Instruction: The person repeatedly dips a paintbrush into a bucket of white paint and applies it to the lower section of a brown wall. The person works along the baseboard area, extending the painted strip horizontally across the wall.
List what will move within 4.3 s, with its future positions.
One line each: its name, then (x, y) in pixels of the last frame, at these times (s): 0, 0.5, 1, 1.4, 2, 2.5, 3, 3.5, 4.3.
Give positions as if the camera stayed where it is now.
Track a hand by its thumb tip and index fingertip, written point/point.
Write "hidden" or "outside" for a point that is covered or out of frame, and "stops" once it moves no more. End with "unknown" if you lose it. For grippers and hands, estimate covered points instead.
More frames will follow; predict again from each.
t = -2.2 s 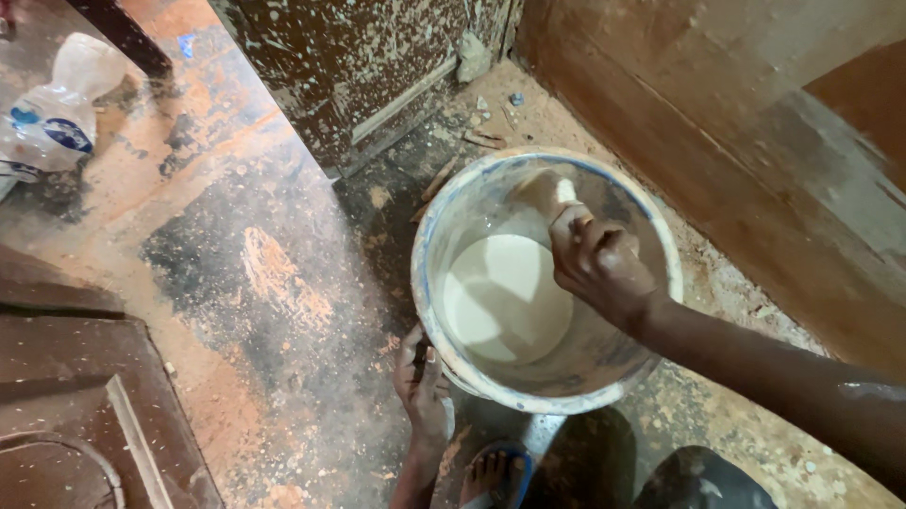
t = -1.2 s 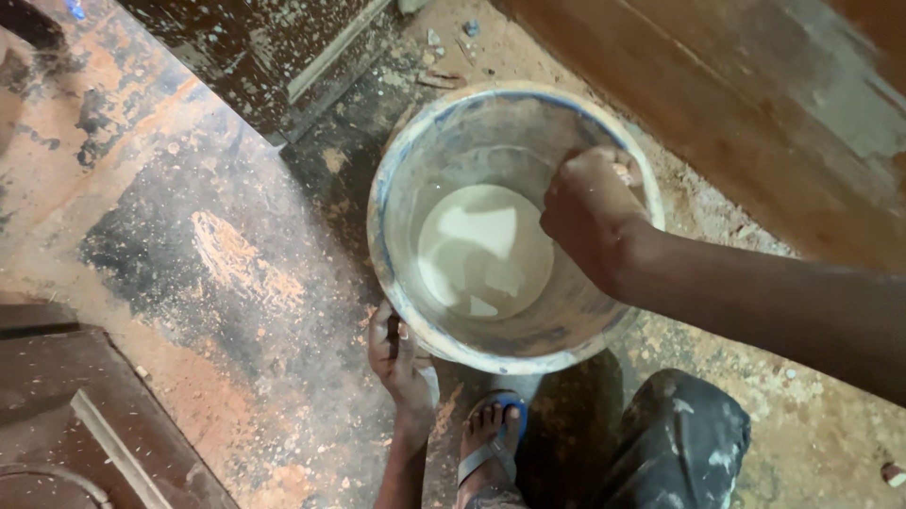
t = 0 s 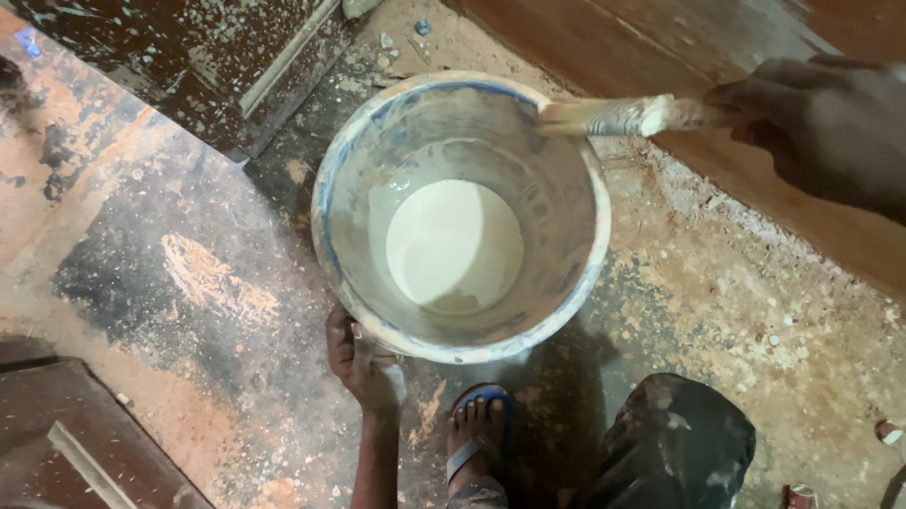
wooden-handled paintbrush: (654, 116) (675, 218) (702, 176) (550, 112) (542, 166) (411, 241) (447, 210) (445, 234) (441, 158)
left hand: (360, 328)/(354, 300) (359, 327)/(352, 297) (361, 324)/(355, 298) (359, 319)/(349, 289) (365, 314)/(348, 283) (366, 311)/(349, 280) (369, 313)/(353, 281) (363, 314)/(346, 282) (380, 313)/(364, 278)
right hand: (736, 134)/(717, 100) (738, 190)/(724, 156) (716, 179)/(710, 148) (625, 133)/(621, 107) (606, 181)/(603, 164) (440, 255)/(442, 250) (471, 214)/(475, 217) (488, 246)/(476, 237) (475, 186)/(474, 164)

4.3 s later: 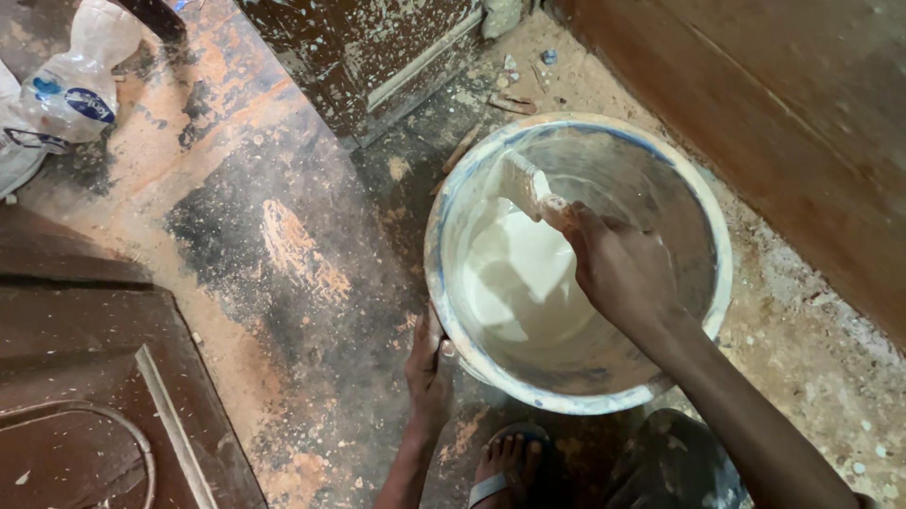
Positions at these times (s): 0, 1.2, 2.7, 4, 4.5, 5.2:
wooden-handled paintbrush: (544, 201) (559, 210) (798, 333) (818, 374) (853, 221) outside
left hand: (450, 341)/(439, 302) (447, 343)/(435, 304) (424, 349)/(411, 311) (413, 354)/(407, 317) (534, 464)/(542, 434) outside
right hand: (575, 236)/(576, 213) (575, 233)/(553, 245) (876, 386)/(845, 331) outside/(901, 408) outside outside

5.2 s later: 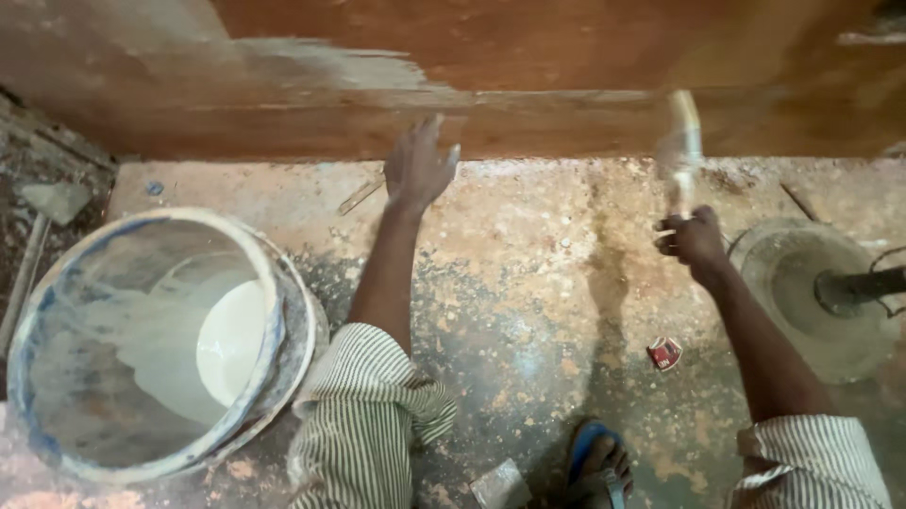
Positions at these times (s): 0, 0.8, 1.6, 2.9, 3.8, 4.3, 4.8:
wooden-handled paintbrush: (684, 163) (538, 146) (730, 130) (643, 145) (721, 166) (414, 163) (609, 135)
left hand: (453, 152)/(435, 118) (536, 168)/(509, 122) (530, 173)/(508, 123) (523, 173)/(504, 118) (478, 169)/(452, 113) (420, 179)/(392, 123) (408, 184)/(385, 124)
right hand: (673, 218)/(674, 219) (563, 195)/(574, 188) (703, 164)/(724, 159) (633, 187)/(654, 179) (683, 196)/(701, 200) (433, 204)/(447, 195) (587, 179)/(605, 182)

